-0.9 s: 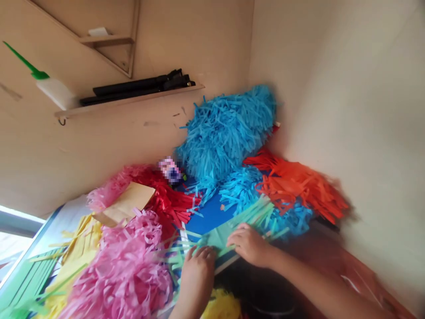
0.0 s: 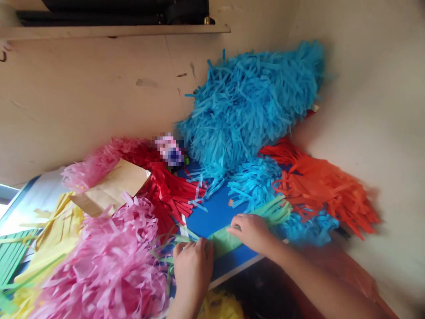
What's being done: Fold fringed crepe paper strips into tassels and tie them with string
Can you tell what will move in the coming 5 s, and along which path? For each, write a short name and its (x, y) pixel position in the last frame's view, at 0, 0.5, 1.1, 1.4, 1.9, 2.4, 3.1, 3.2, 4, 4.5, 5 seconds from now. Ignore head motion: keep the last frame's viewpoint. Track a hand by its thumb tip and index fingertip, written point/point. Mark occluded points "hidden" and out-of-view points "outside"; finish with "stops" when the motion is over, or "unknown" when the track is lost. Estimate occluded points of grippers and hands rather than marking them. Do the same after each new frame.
green fringed crepe paper strip: (224, 240) (225, 240) (228, 236) (224, 233) (219, 235) (217, 236) (216, 235) (217, 235) (218, 241) stops
left hand: (208, 241)/(206, 250) (210, 240)/(213, 233) (219, 259)/(222, 252) (209, 245)/(215, 244) (202, 247)/(203, 250) (201, 241)/(200, 251) (209, 246)/(210, 250) (214, 246)/(210, 248) (193, 253)/(203, 253) (199, 252)/(199, 256) (199, 249)/(197, 256)
right hand: (229, 228)/(234, 231) (229, 227)/(235, 226) (238, 236)/(241, 241) (233, 236)/(232, 235) (230, 226)/(235, 227) (228, 223)/(234, 225) (225, 234)/(228, 235) (223, 231)/(228, 233) (231, 231)/(234, 232) (234, 229)/(238, 231) (237, 228)/(240, 230)

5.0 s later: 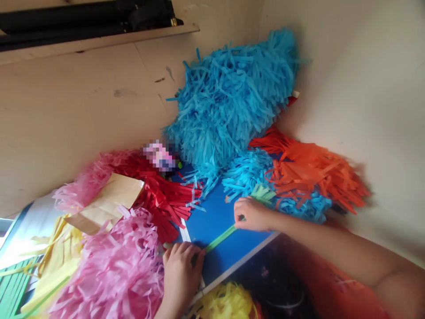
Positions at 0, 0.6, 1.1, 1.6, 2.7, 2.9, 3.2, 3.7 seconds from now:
green fringed crepe paper strip: (220, 238) (218, 237) (215, 237) (220, 241) (220, 241) (219, 243) (227, 301) outside
left hand: (202, 249)/(201, 256) (211, 248)/(213, 251) (209, 242)/(213, 245) (203, 252)/(207, 255) (213, 250)/(218, 248) (212, 250)/(217, 251) (212, 306)/(221, 295) outside
right hand: (236, 222)/(240, 224) (227, 231)/(232, 232) (219, 235)/(221, 236) (230, 231)/(233, 232) (224, 239)/(228, 241) (221, 242)/(227, 244) (219, 295)/(221, 296) outside/(209, 304)

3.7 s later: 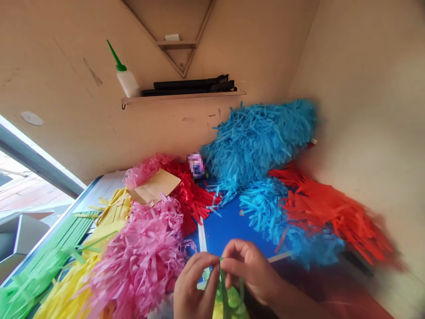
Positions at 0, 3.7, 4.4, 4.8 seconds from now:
small light blue paper strip: hidden (214, 205) (227, 269) (226, 272)
right hand: (218, 264)/(223, 263) (223, 209)/(220, 208) (231, 267)/(231, 265) (230, 276)/(230, 273)

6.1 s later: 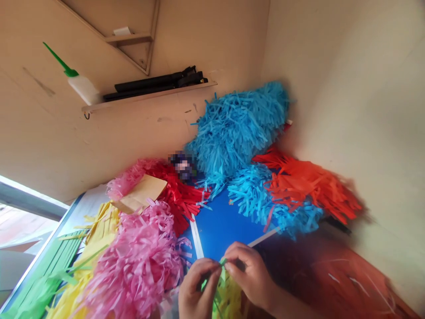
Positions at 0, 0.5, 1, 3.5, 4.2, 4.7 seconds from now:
green fringed crepe paper strip: (222, 284) (218, 283) (220, 302) (242, 295) (237, 304) (237, 305)
small light blue paper strip: (222, 261) (225, 260) (229, 267) hidden hidden hidden
white string: hidden hidden hidden (275, 265) (246, 280) (247, 278)
left hand: (216, 271)/(217, 268) (221, 273)/(222, 271) (222, 270)/(219, 265) (231, 277)/(232, 289) (234, 274)/(231, 278) (233, 275)/(230, 280)
right hand: (227, 262)/(224, 269) (231, 263)/(225, 268) (256, 262)/(251, 261) (312, 246)/(301, 257) (251, 284)/(256, 310) (252, 282)/(259, 309)

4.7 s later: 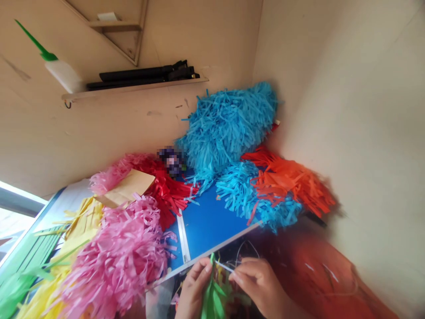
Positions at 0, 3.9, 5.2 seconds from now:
orange fringed crepe paper strip: (280, 183) (198, 223) (200, 233)
white string: (226, 268) hidden (247, 270)
left hand: (213, 265)/(211, 270) (213, 265)/(210, 235) (198, 250)/(206, 232)
right hand: (230, 270)/(235, 294) (204, 256)/(200, 252) (224, 237)/(208, 219)

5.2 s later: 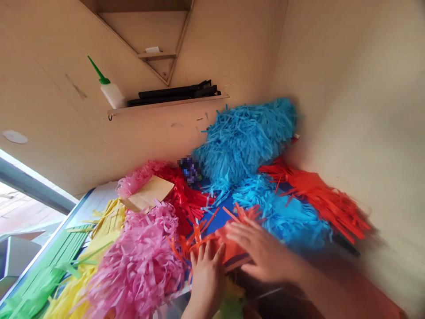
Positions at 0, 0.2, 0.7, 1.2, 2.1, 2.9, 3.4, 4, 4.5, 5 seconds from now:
orange fringed crepe paper strip: (222, 245) (221, 247) (223, 241) (223, 241) (225, 241) (227, 237) (225, 237) (221, 237) stops
left hand: (216, 263)/(224, 244) (207, 262)/(212, 244) (214, 254)/(220, 251) (211, 237)/(211, 245) (213, 237)/(217, 237) (218, 252)/(223, 242) (211, 247)/(220, 243) (212, 246)/(221, 244) (211, 241)/(212, 247) (210, 240)/(208, 246)
right hand: (245, 253)/(229, 231) (235, 248)/(229, 251) (234, 243)/(234, 247) (231, 231)/(237, 235) (230, 227)/(236, 232) (241, 239)/(240, 238) (239, 241)/(238, 236) (234, 239)/(230, 239) (233, 233)/(239, 236) (233, 231)/(240, 232)

